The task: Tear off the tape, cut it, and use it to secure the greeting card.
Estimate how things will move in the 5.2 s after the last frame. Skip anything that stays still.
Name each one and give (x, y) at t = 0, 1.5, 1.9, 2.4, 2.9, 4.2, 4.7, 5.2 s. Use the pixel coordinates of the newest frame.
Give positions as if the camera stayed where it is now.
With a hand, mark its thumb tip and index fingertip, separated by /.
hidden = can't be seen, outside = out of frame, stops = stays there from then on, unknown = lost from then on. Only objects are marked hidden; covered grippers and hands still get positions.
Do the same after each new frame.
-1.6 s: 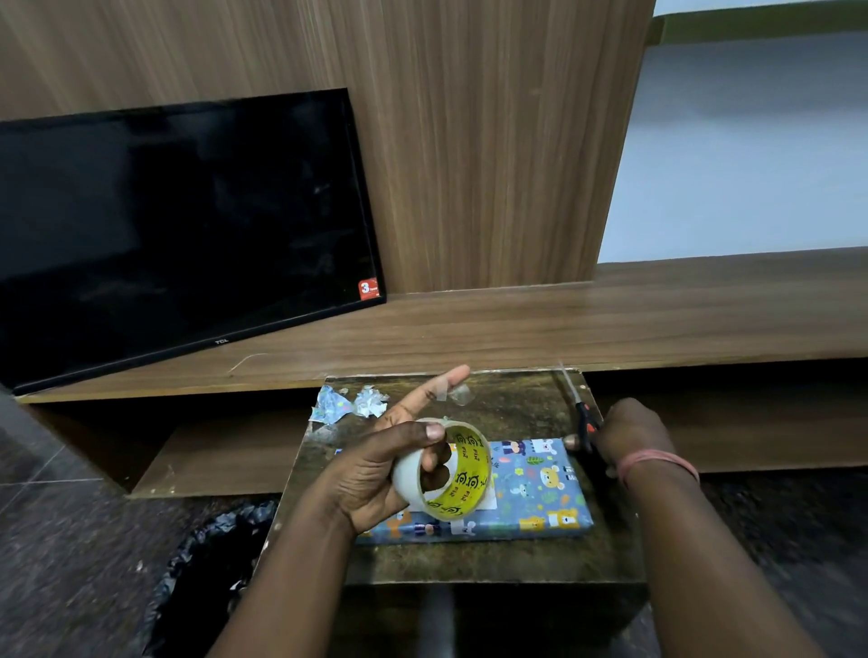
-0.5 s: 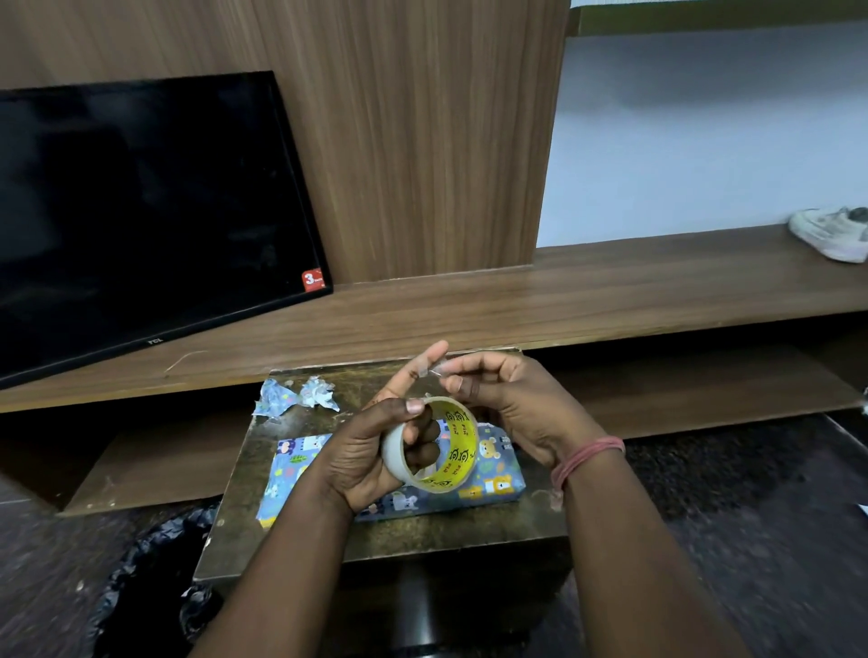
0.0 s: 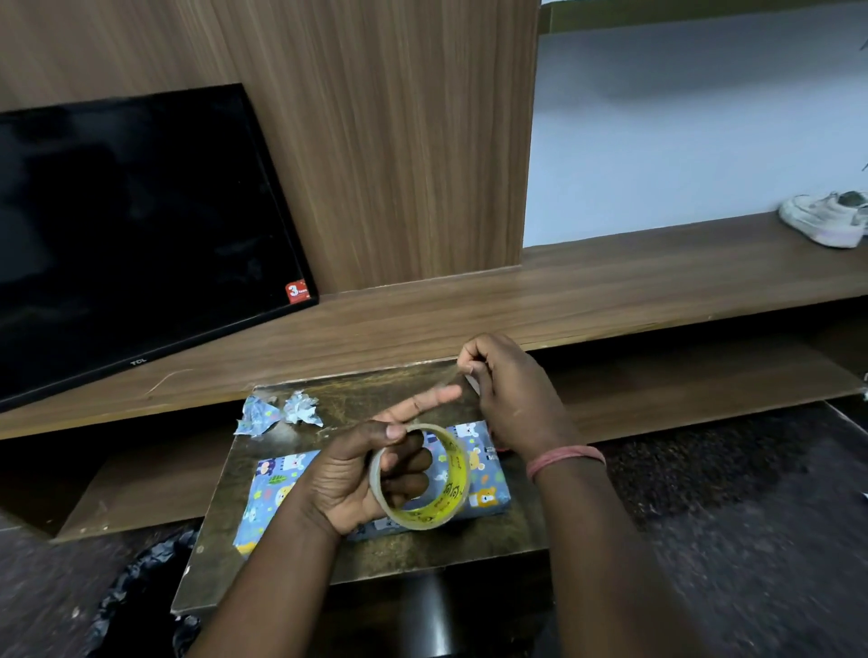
roll of clear tape with yellow core: (419, 476) (409, 395) stops
strip of clear tape: (471, 381) (419, 402) (385, 440) (380, 468) (349, 448) (332, 432) (326, 446) (333, 453)
left hand: (418, 436)/(452, 406) (348, 363)/(407, 415) (374, 444)/(383, 444) (339, 484)/(351, 457) (316, 440)/(320, 413) (287, 427)/(288, 423) (318, 467)/(316, 457) (326, 472)/(307, 467)
right hand: (480, 367)/(467, 372) (433, 392)/(423, 395) (428, 443)/(392, 444) (405, 489)/(400, 468) (378, 411)/(370, 449) (363, 400)/(358, 408) (335, 432)/(334, 436) (346, 441)/(348, 430)

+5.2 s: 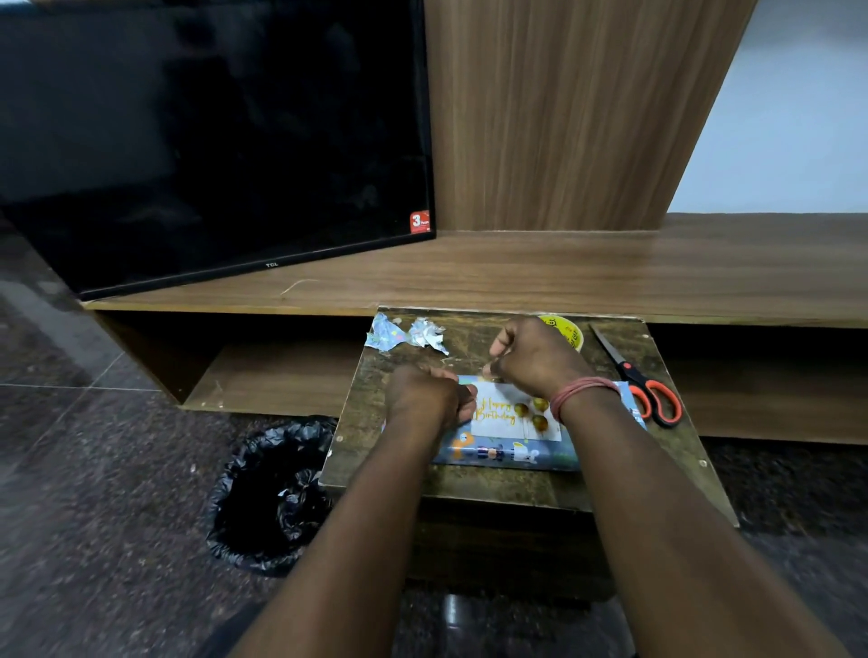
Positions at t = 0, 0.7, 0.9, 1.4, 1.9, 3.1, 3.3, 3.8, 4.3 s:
blue wrapped gift with birthday card: (513, 425) (513, 425) (513, 425) (513, 425) (513, 425) (511, 423) (514, 414) (516, 418) (521, 397)
left hand: (467, 396)/(453, 387) (470, 392)/(446, 388) (468, 396)/(445, 390) (468, 398)/(407, 374) (442, 398)/(413, 378) (394, 410)/(394, 416) (395, 416)/(397, 403) (397, 416)/(393, 404) (386, 366)/(386, 387)
right hand: (489, 371)/(495, 361) (495, 377)/(490, 370) (486, 379)/(496, 357) (491, 381)/(495, 373) (495, 368)/(498, 365) (614, 428)/(637, 400) (625, 435)/(649, 430) (621, 437)/(629, 423) (636, 399)/(654, 400)

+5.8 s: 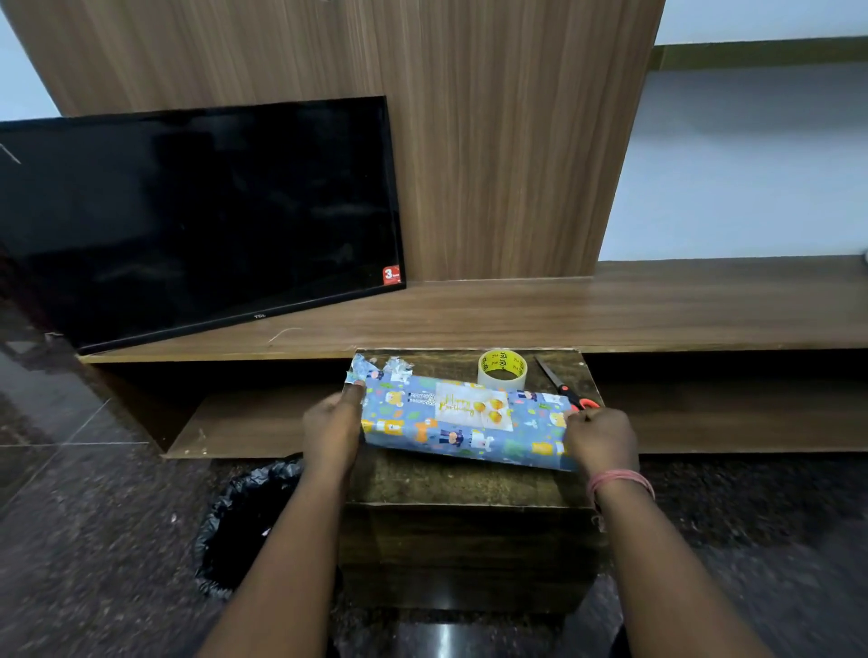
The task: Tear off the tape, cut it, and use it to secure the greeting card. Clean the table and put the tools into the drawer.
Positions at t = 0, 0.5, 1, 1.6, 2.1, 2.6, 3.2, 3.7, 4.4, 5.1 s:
blue wrapped gift with birthday card: (468, 422) (467, 437) (467, 443) (467, 408) (457, 401) (466, 382) (464, 360) (421, 361) (461, 427) (467, 443)
left hand: (362, 389)/(374, 400) (364, 443)/(378, 446) (337, 428)/(350, 428) (354, 397)/(364, 386) (354, 404)/(371, 394) (419, 363)/(357, 280) (387, 346)/(370, 306) (345, 370)/(370, 374) (364, 396)/(378, 392) (381, 436)/(386, 449)
right hand: (573, 415)/(568, 416) (570, 429)/(565, 419) (594, 421)/(586, 433) (584, 367)/(573, 381) (559, 407)/(563, 367) (558, 405)/(555, 380) (548, 381)/(572, 353) (441, 368)/(528, 255) (538, 415)/(533, 419) (545, 417)/(562, 415)

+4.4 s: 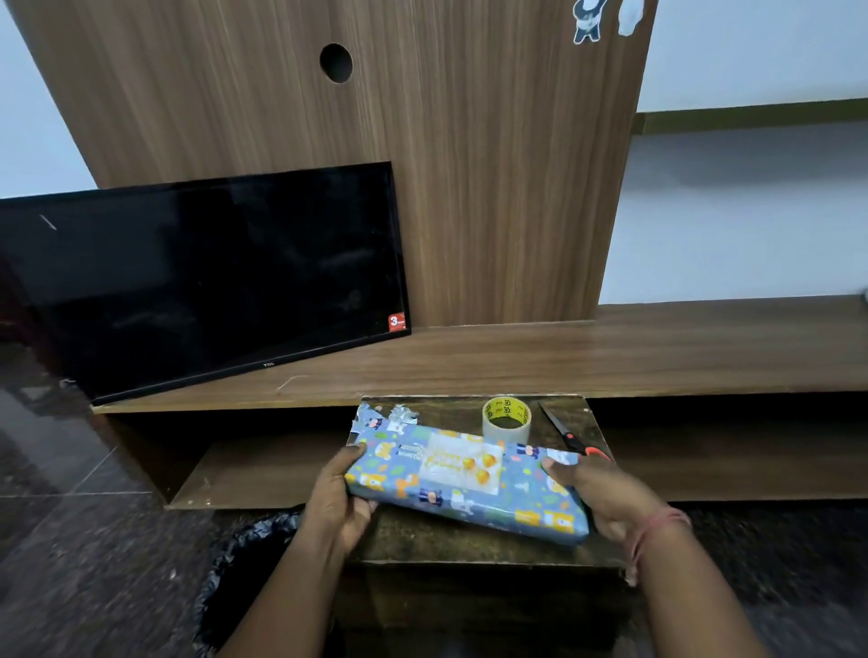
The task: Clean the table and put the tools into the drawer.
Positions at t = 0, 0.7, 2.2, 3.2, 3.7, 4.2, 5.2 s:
crumpled whitish wrapping paper scrap: (403, 418) (403, 418) (368, 423) (381, 431) (357, 432) (354, 434) (371, 435)
left hand: (368, 448)/(383, 443) (385, 489)/(390, 502) (368, 404)/(376, 401) (381, 414)/(395, 393) (356, 414)/(361, 402) (353, 415)/(355, 405) (374, 408)/(379, 407)
right hand: (541, 466)/(537, 470) (550, 467)/(567, 465) (367, 435)/(343, 425) (387, 408)/(376, 405) (420, 437)/(421, 443) (425, 448)/(423, 449) (387, 410)/(386, 419)

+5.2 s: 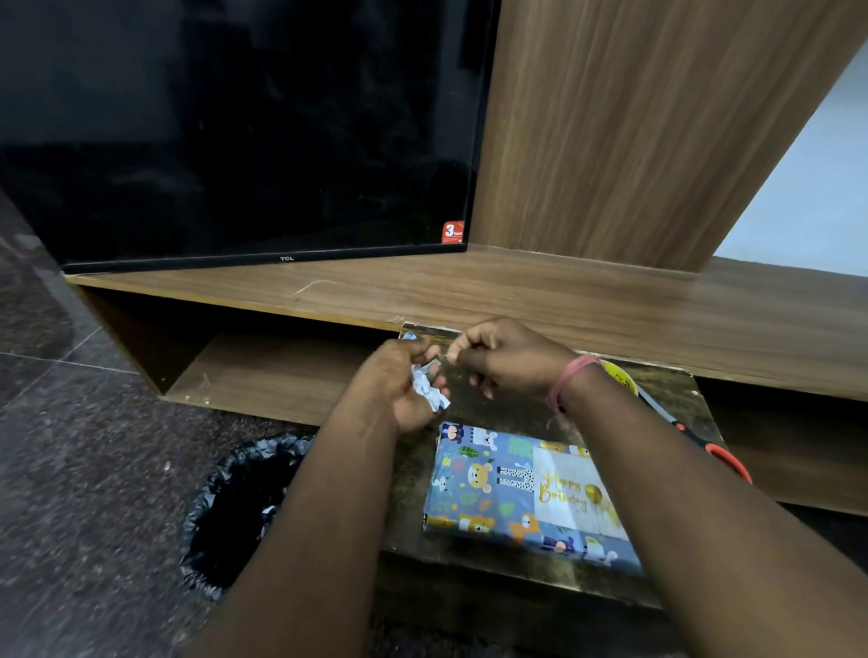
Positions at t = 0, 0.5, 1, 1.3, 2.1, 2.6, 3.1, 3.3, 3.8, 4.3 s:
crumpled whitish wrapping paper scrap: (430, 389) (420, 370) (387, 361) (369, 367) (376, 383) (401, 383) (349, 389) (328, 395) (263, 414) hidden
blue wrapping paper scrap: (411, 338) (411, 338) (411, 338) (411, 338) (401, 360) (370, 354) (336, 387) (305, 403) (194, 458) hidden
left hand: (432, 349)/(444, 351) (413, 352)/(435, 332) (396, 321)/(400, 310) (365, 335)/(371, 322) (358, 368)/(369, 344) (379, 342)/(412, 326) (353, 374)/(357, 356) (333, 380)/(348, 351) (249, 418)/(275, 408) (251, 516)/(264, 514)
right hand: (453, 357)/(450, 369) (424, 347)/(432, 330) (399, 320)/(405, 313) (443, 340)/(420, 323) (434, 358)/(415, 365) (398, 347)/(391, 338) (356, 379)/(341, 373) (336, 377)/(319, 376) (244, 431)/(227, 425) (252, 511)/(255, 513)

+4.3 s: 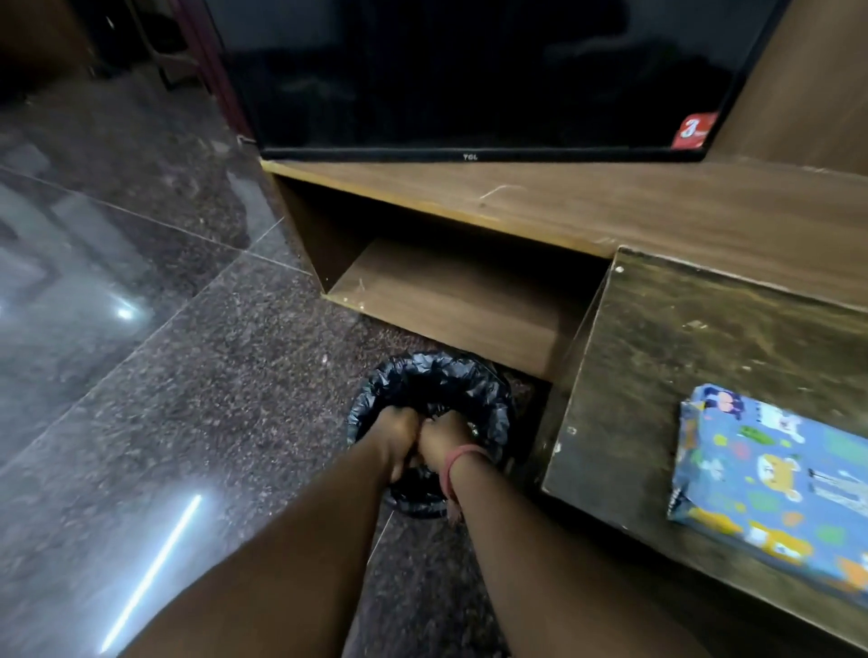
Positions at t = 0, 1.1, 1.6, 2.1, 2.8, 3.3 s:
left hand: (417, 429)/(428, 430) (401, 407)/(413, 386) (529, 375)/(555, 366) (863, 518)/(803, 460) (832, 504)/(800, 408) (846, 499)/(827, 454)
right hand: (421, 426)/(420, 427) (419, 407)/(401, 407) (569, 393)/(542, 395) outside outside outside

